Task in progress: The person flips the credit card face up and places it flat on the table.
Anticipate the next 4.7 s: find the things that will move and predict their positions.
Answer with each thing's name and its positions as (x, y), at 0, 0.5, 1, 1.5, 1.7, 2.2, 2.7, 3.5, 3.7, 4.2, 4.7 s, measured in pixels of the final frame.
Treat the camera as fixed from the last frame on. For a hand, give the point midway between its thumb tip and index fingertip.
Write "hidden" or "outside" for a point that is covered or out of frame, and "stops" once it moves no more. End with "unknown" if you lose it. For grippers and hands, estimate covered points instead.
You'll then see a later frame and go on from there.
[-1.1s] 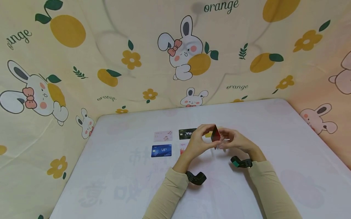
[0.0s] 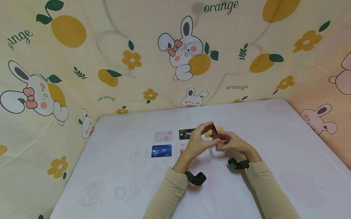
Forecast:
red VIP credit card: (216, 134) (216, 134) (218, 135) (218, 135) (218, 136) (218, 135) (218, 137) (219, 138) (219, 138) (219, 140) (219, 142)
left hand: (219, 131) (219, 130) (218, 132) (216, 134) (215, 134) (215, 135) (215, 136) (214, 138) (214, 139) (213, 141) (213, 142)
right hand: (217, 143) (219, 142) (224, 140) (227, 139) (227, 138) (227, 138) (228, 138) (230, 139) stops

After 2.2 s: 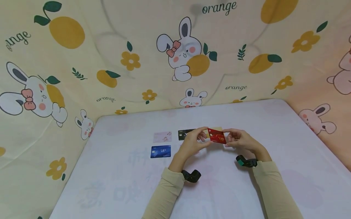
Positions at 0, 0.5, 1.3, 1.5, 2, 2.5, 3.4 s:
red VIP credit card: (217, 136) (217, 137) (218, 138) (218, 139) (218, 140) (218, 142) (218, 144)
left hand: (214, 135) (214, 137) (213, 139) (213, 139) (213, 141) (212, 143) (212, 146)

